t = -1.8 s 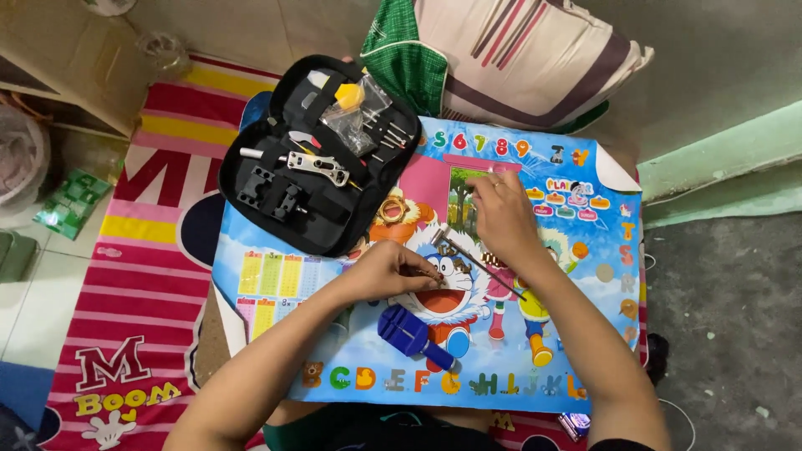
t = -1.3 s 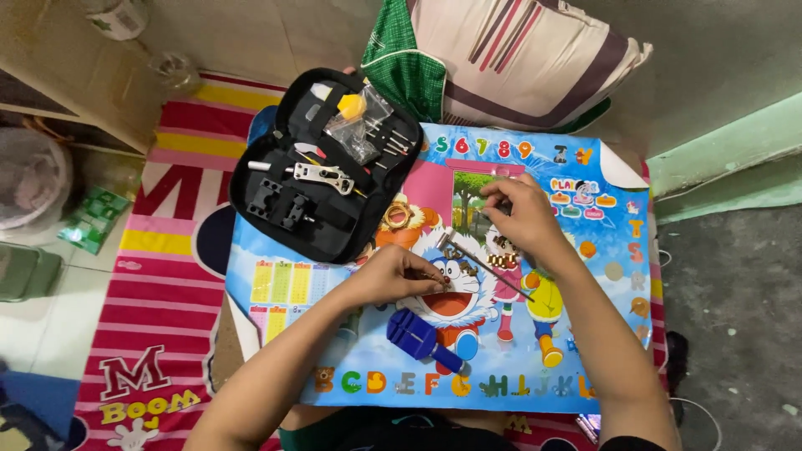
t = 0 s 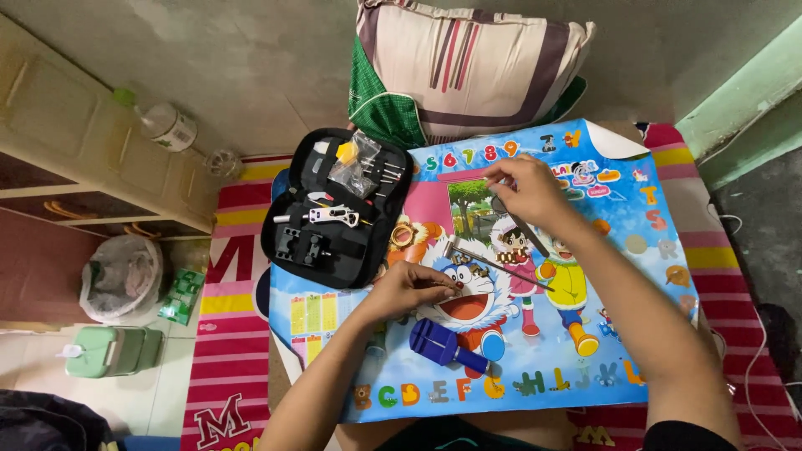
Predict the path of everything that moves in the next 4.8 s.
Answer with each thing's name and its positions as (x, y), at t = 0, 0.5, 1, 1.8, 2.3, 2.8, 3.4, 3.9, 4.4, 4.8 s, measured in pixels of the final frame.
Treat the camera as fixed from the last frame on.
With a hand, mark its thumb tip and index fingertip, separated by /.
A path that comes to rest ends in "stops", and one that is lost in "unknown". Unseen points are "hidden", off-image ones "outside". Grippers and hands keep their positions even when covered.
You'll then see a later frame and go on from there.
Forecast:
right hand: (494, 190)/(483, 179) (481, 212)/(475, 201) (472, 222)/(457, 216) (471, 269)/(456, 265) (461, 276)/(449, 272) (459, 278)/(453, 280) (460, 278)/(454, 279) (454, 278)/(445, 277) (449, 283)/(441, 274) (448, 281)/(440, 272)

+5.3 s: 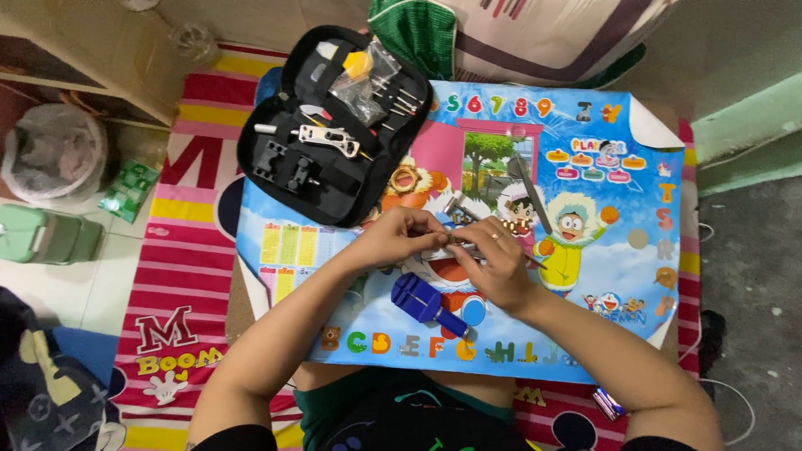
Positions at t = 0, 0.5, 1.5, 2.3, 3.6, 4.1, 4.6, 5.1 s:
small metal hammer: (485, 224) (485, 224) (485, 224) (492, 228) (494, 242) (491, 234) (488, 210) (487, 220)
gold metal watch band piece: (447, 238) (448, 239) (451, 238) (453, 239) (448, 237) (443, 235) (449, 234) (439, 222)
left hand: (443, 243)/(445, 243) (441, 244)/(444, 246) (447, 251)/(445, 246) (446, 243)/(443, 236) (446, 239)/(443, 233) (444, 239)/(442, 232) (441, 237)/(438, 228) (440, 231)/(435, 224)
right hand: (451, 242)/(450, 232) (447, 245)/(448, 237) (453, 242)/(455, 239) (494, 246)/(496, 239) (525, 239)/(513, 234) (522, 232)/(511, 231) (512, 227)/(511, 224) (511, 219)/(514, 226)

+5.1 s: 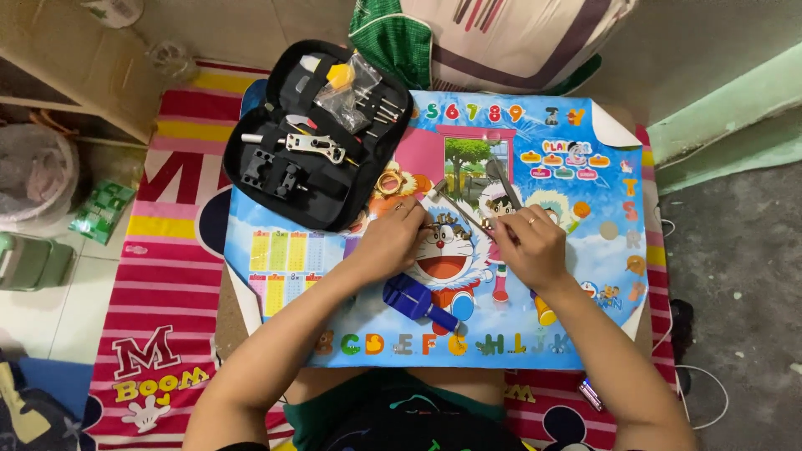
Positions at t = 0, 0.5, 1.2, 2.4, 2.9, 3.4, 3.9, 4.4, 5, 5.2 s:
gold metal watch band piece: (459, 231) (459, 231) (448, 218) hidden hidden hidden (437, 223) stops
right hand: (495, 217)/(498, 224) (490, 211)/(489, 211) (449, 220)/(445, 212) (446, 219)/(449, 217) (434, 233)/(429, 229) (439, 230)/(435, 229) (444, 227)/(440, 224) (443, 229)/(444, 225) (451, 222)/(451, 219) (453, 225)/(449, 223)

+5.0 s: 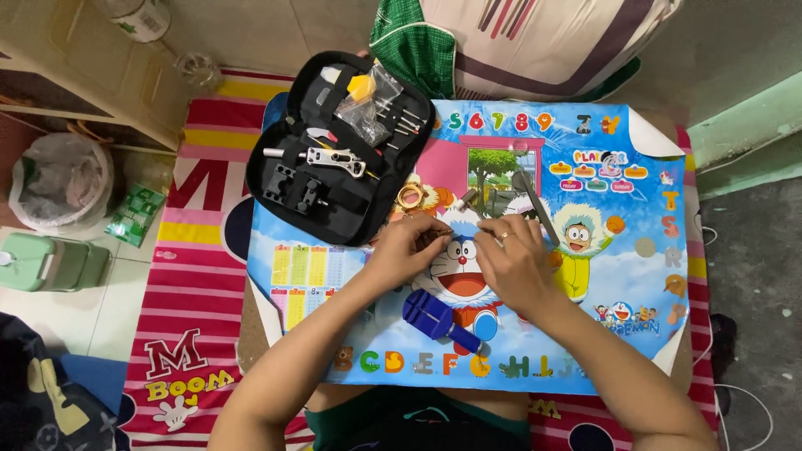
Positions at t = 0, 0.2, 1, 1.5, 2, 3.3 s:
gold metal watch band piece: (449, 234) (448, 234) (443, 245) (446, 246) (447, 248) (459, 254)
gold metal watch band piece: (466, 238) (466, 238) hidden hidden hidden (496, 255)
left hand: (445, 241)/(448, 233) (445, 242)/(448, 234) (448, 251)/(450, 244) (448, 253)/(450, 247) (447, 256)/(449, 247) (452, 258)/(453, 251)
right hand: (476, 237)/(475, 235) (477, 241)/(473, 238) (469, 242)/(460, 239) (461, 243)/(460, 243) (461, 243)/(455, 239) (523, 207)/(524, 203)

